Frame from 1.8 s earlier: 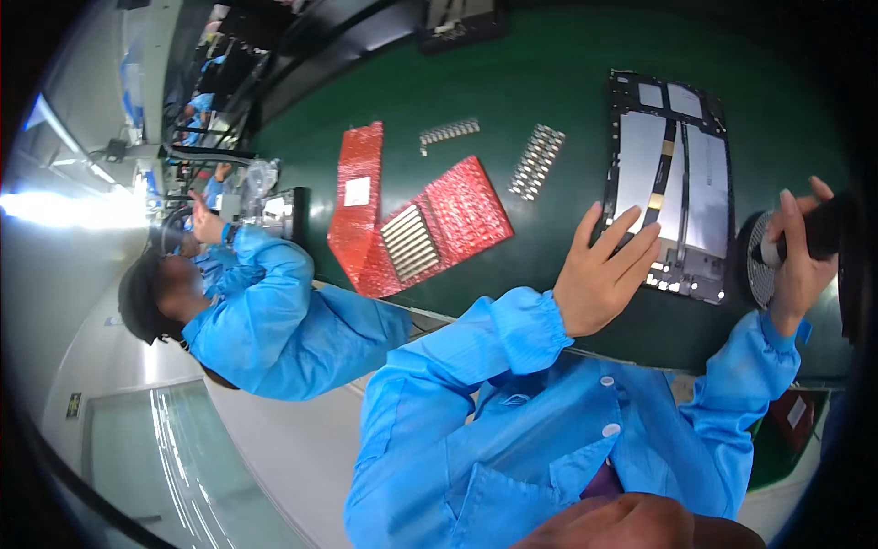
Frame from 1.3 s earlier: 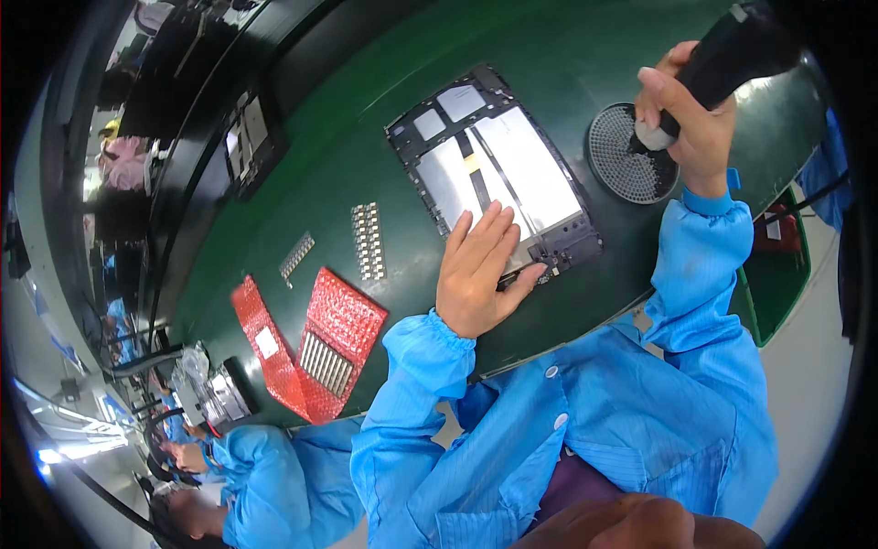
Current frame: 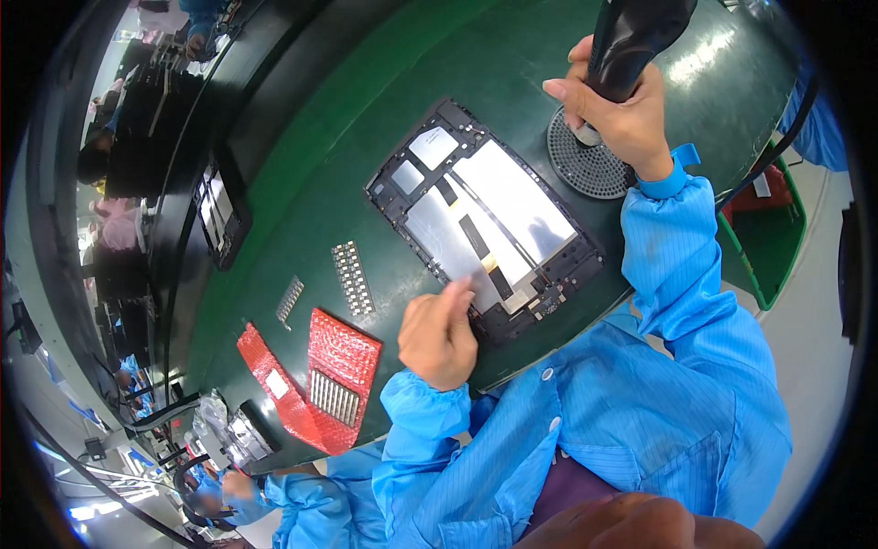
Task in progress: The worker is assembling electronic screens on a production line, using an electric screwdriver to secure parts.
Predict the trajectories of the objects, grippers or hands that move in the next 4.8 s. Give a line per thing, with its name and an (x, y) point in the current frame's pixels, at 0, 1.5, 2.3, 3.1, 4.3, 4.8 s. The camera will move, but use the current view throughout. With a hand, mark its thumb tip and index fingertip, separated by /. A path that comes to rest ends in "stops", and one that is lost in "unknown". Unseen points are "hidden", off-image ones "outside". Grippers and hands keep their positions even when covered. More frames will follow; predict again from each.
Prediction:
black electric screwdriver: (627, 48) (637, 58) (356, 131) (360, 160) (373, 149) (445, 67)
double-row strip of small metal parts: (353, 279) (353, 279) (353, 279) (355, 277) (388, 261) (395, 253)
left hand: (464, 299)/(469, 286) (422, 226)/(407, 224) (428, 214)/(431, 215) (342, 290)/(327, 287) (369, 279)/(360, 270) (382, 249)/(380, 248)
right hand: (555, 86)/(567, 55) (572, 81)/(574, 38) (343, 213)/(316, 163) (350, 235)/(324, 192) (355, 233)/(343, 173) (372, 187)/(352, 95)

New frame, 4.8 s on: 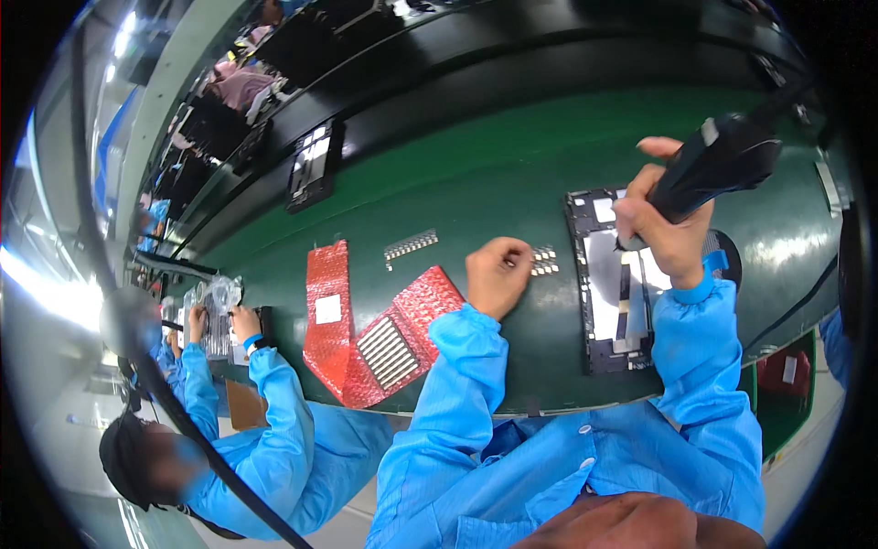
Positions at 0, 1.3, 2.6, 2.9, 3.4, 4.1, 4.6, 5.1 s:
black electric screwdriver: (704, 167) (769, 206) (639, 154) (637, 159) (639, 160) (742, 203) (723, 209) (684, 208)
black-framed tablet screen assembly: (617, 281) (617, 281) (617, 281) (617, 281) (617, 281) (626, 267) (591, 132) (511, 102)
double-row strip of small metal parts: (538, 261) (487, 254) stops
left hand: (526, 252)/(525, 249) (546, 269)/(545, 264) (590, 278)/(588, 272) (589, 265)/(586, 259) (574, 260)/(582, 253) (622, 346)/(627, 298) (564, 197)/(567, 171) (600, 231)/(598, 198)
right hand: (618, 199)/(640, 137) (725, 204)/(740, 184) (582, 187)/(592, 147) (573, 199)/(583, 163) (578, 198)/(588, 163) (700, 192)/(717, 164) (668, 221)/(684, 194) (648, 229)/(662, 203)

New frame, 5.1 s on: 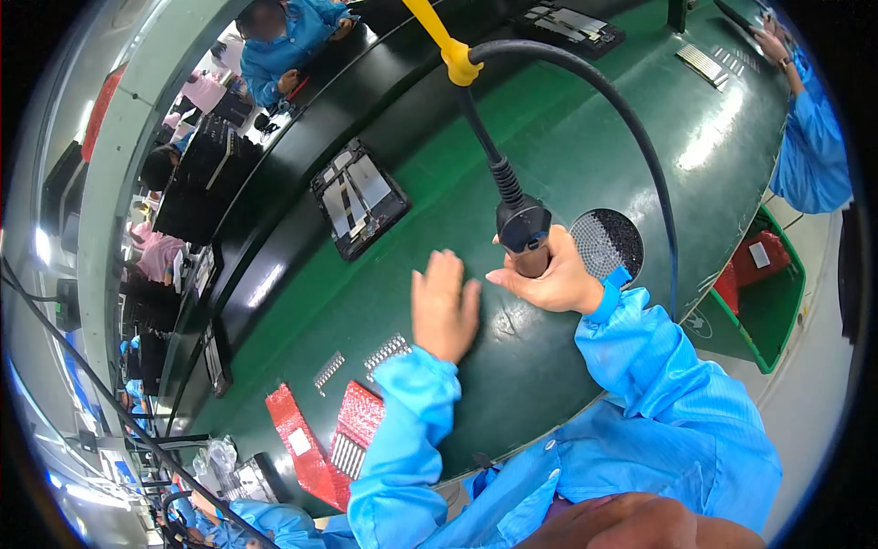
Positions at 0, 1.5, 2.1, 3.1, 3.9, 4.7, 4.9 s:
black electric screwdriver: (524, 233) (541, 249) (552, 241) (493, 260) (538, 254) (553, 243) (561, 237)
left hand: (474, 286)/(457, 258) (528, 327)/(525, 312) (527, 325)/(531, 307) (515, 329)/(515, 313) (527, 325)/(525, 310) (533, 321)/(531, 304) (536, 318)/(539, 302)
right hand: (496, 277)/(496, 245) (496, 318)/(496, 267) (500, 305)/(501, 253) (473, 315)/(483, 280) (498, 310)/(493, 259) (502, 301)/(496, 242) (517, 290)/(514, 231)

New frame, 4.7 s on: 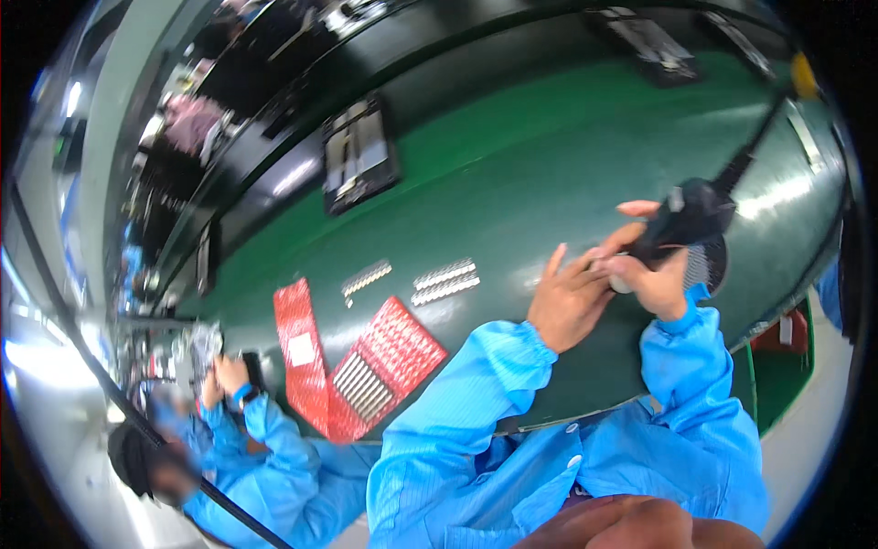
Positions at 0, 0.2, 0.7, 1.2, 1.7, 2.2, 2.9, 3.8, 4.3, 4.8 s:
black electric screwdriver: (676, 226) (686, 224) (682, 219) (680, 217) (679, 218) (680, 207) (680, 211) (664, 185) (654, 199) (578, 259)
black-framed tablet screen assembly: (648, 45) (648, 45) (648, 45) (648, 45) (648, 45) (648, 45) (648, 45) (648, 45) (648, 45) (601, 53)
left hand: (604, 294)/(610, 277) (608, 293)/(617, 278) (613, 293)/(621, 281) (617, 294)/(622, 281) (609, 294)/(619, 278) (621, 288)/(624, 269) (619, 277)/(620, 266) (614, 266)/(615, 252) (586, 276)/(602, 253) (570, 127)/(566, 97)
right hand: (608, 263)/(620, 201) (627, 257)/(637, 198) (630, 253)/(632, 191) (632, 240)/(641, 174) (620, 252)/(633, 191) (635, 223)/(642, 174) (666, 223)/(657, 178) (622, 207)/(637, 154) (597, 241)/(622, 190) (575, 279)/(587, 229)

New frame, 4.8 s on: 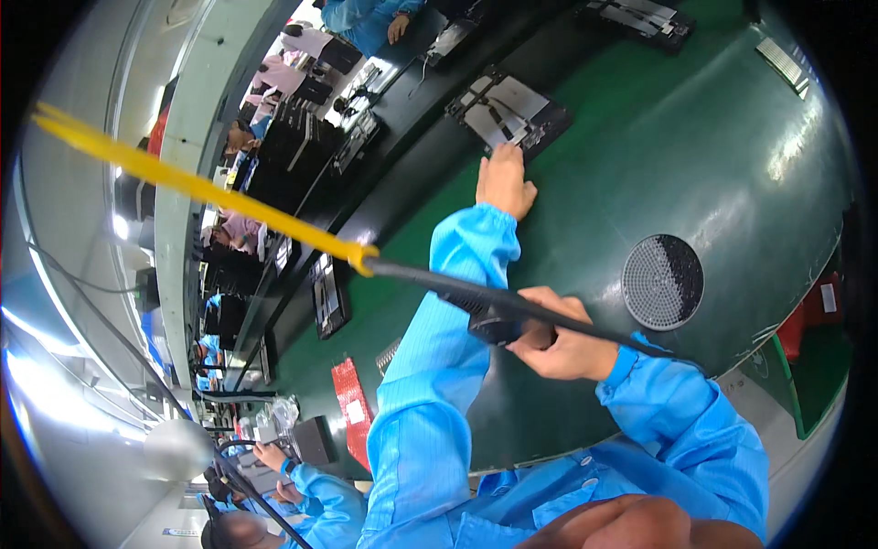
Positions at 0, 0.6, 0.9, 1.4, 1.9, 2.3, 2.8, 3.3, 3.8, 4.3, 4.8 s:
black electric screwdriver: (510, 325) (523, 299) (630, 227) (614, 177) (563, 234) (687, 226) (665, 240) (661, 230) (654, 233) (667, 233) (541, 309)
black-framed tablet screen assembly: (508, 114) (495, 129) (508, 239) (540, 358) (542, 361) (529, 354) (529, 354) (542, 336) (550, 334) stops
left hand: (528, 182)/(517, 154) (486, 175)/(479, 158) (509, 300)/(499, 263) (553, 422)/(539, 397) (556, 405)/(546, 381) (558, 342)/(556, 333) (550, 420)/(538, 383) (574, 421)/(572, 400) (518, 404)/(521, 399) (494, 357)/(490, 350) (503, 324)/(500, 320)
right hand: (512, 342)/(514, 298) (506, 344)/(518, 284) (559, 303)/(576, 243) (581, 230)/(604, 198) (530, 290)/(561, 255) (631, 238)/(641, 236) (607, 263)/(625, 218) (603, 261)/(624, 218) (598, 263)/(609, 226) (608, 256)/(622, 210) (496, 335)/(495, 280)

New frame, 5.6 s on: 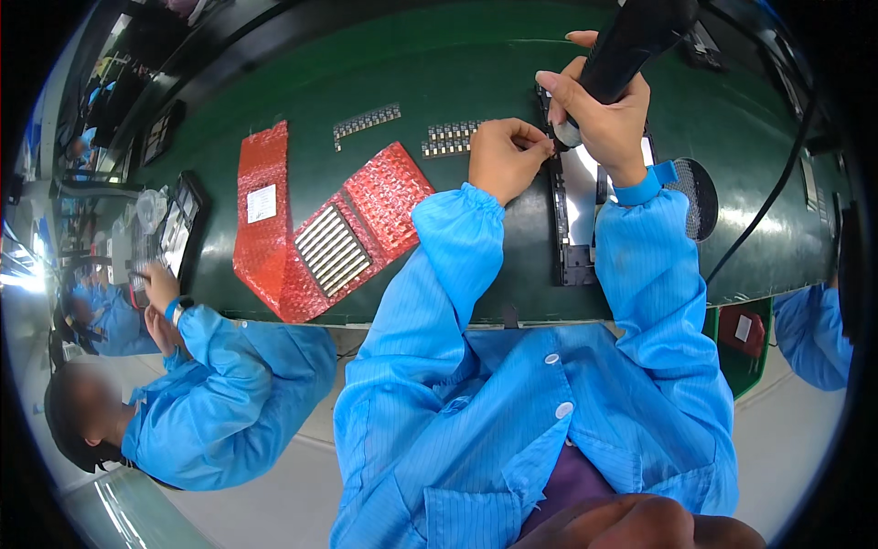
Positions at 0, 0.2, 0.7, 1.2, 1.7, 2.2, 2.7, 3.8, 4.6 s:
black electric screwdriver: (650, 69) (623, 54) (607, 58) (605, 73) (701, 87) (775, 179) (757, 161) (627, 52) (623, 50)
left hand: (548, 146)/(543, 145) (543, 145)/(540, 142) (502, 124)/(503, 120) (444, 145)/(428, 131) (442, 156)/(421, 134) (433, 139)/(422, 127) (482, 137)/(475, 132) (485, 129)/(484, 124) (484, 123)/(495, 114)

